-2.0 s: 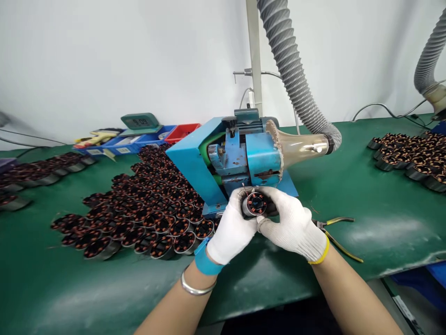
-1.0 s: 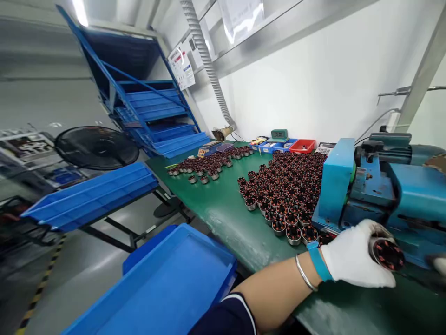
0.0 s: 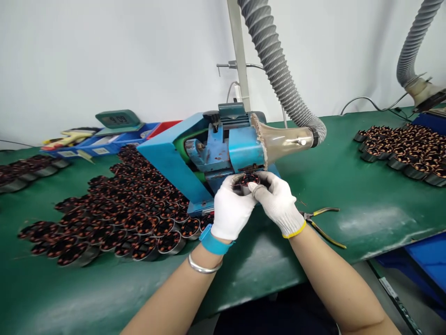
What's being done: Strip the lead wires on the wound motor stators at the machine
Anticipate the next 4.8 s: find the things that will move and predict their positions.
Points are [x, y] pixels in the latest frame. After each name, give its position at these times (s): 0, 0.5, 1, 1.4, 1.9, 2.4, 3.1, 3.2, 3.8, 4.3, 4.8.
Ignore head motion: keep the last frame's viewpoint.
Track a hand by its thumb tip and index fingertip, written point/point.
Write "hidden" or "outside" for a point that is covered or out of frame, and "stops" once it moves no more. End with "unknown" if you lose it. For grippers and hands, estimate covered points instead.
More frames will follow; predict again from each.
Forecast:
copper-wound motor stator: [247, 182] [250, 178] [249, 195] [247, 195] [246, 180] [253, 182] outside outside hidden hidden hidden
copper-wound motor stator: hidden hidden hidden hidden hidden hidden [72, 254] [72, 254] [45, 270] [232, 197] [247, 176]
left hand: [260, 187]/[250, 177] [260, 181]/[251, 176] [263, 196]/[245, 186] [261, 198]/[242, 186] [257, 188]/[247, 175] [261, 190]/[252, 177] [77, 320]/[43, 319] [36, 318]/outside [83, 259]/[58, 263] [246, 206]/[230, 187] [255, 186]/[244, 180]
right hand: [250, 184]/[251, 175] [257, 177]/[252, 171] [257, 181]/[251, 183] [262, 175]/[262, 180] [243, 184]/[245, 173] [247, 188]/[252, 176] [223, 244]/[222, 220] [224, 239]/[225, 218] [219, 243]/[217, 228] [230, 215]/[236, 190] [244, 182]/[245, 178]

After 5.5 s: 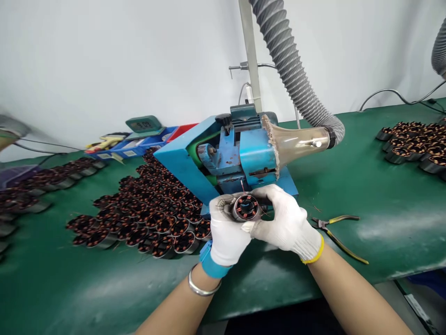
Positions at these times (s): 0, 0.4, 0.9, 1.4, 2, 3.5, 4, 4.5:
copper-wound motor stator: [246, 207] [250, 211] [258, 199] [261, 183] [260, 209] [216, 248] [17, 260] hidden
copper-wound motor stator: hidden hidden hidden hidden hidden hidden [104, 238] [87, 244]
left hand: [256, 212]/[234, 200] [262, 214]/[250, 198] [266, 205]/[258, 187] [275, 190]/[263, 181] [271, 212]/[257, 196] [227, 260]/[213, 233] [88, 269]/[42, 278] [110, 235]/[92, 238]
right hand: [245, 224]/[251, 197] [275, 183]/[278, 200] [248, 206]/[256, 188] [257, 189]/[262, 179] [267, 192]/[266, 195] [240, 252]/[236, 216] [239, 242]/[240, 222] [235, 243]/[235, 227]

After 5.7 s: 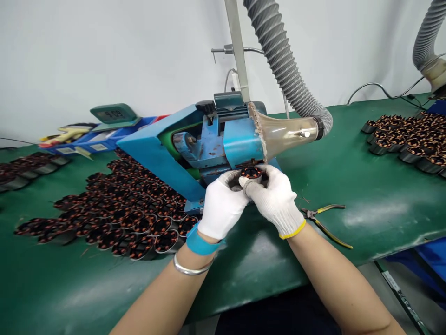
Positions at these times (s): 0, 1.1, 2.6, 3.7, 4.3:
copper-wound motor stator: [251, 175] [234, 198] [247, 176] [239, 199] [245, 178]
left hand: [258, 181]/[251, 174] [242, 204]/[233, 184] [260, 182]/[245, 171] [257, 201]/[236, 187] [259, 186]/[247, 171]
right hand: [241, 181]/[248, 172] [248, 193]/[254, 200] [250, 181]/[247, 172] [286, 157]/[279, 175] [240, 184]/[239, 174]

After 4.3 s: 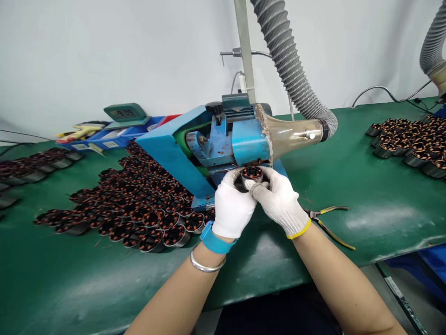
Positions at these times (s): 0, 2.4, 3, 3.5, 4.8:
copper-wound motor stator: hidden [57, 238] [230, 206] [246, 187] [253, 175]
left hand: [265, 185]/[253, 170] [72, 227]/[66, 231] [246, 210]/[225, 187] [257, 184]/[249, 177] [252, 178]/[247, 170]

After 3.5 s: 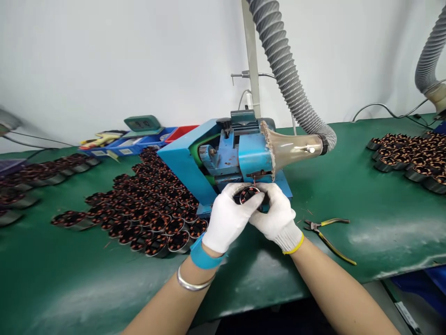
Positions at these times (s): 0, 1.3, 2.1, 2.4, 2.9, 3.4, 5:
copper-wound motor stator: [249, 196] [256, 185] [242, 208] [241, 203] [248, 207] [251, 196] hidden
left hand: [259, 194]/[253, 187] [256, 188]/[250, 180] [251, 222]/[250, 190] [251, 215]/[245, 191] [255, 212]/[242, 196] [261, 202]/[246, 183] unknown
right hand: [249, 209]/[253, 188] [253, 191]/[256, 180] [237, 225]/[237, 195] [271, 182]/[266, 186] [277, 180]/[276, 189] [245, 203]/[250, 185] [271, 184]/[266, 195]

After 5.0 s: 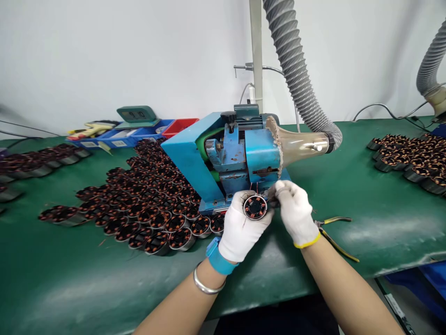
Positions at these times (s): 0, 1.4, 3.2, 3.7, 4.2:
copper-wound motor stator: hidden hidden [68, 209] [61, 210] [32, 220]
right hand: [279, 182]/[274, 193] [260, 186]/[261, 179] unknown

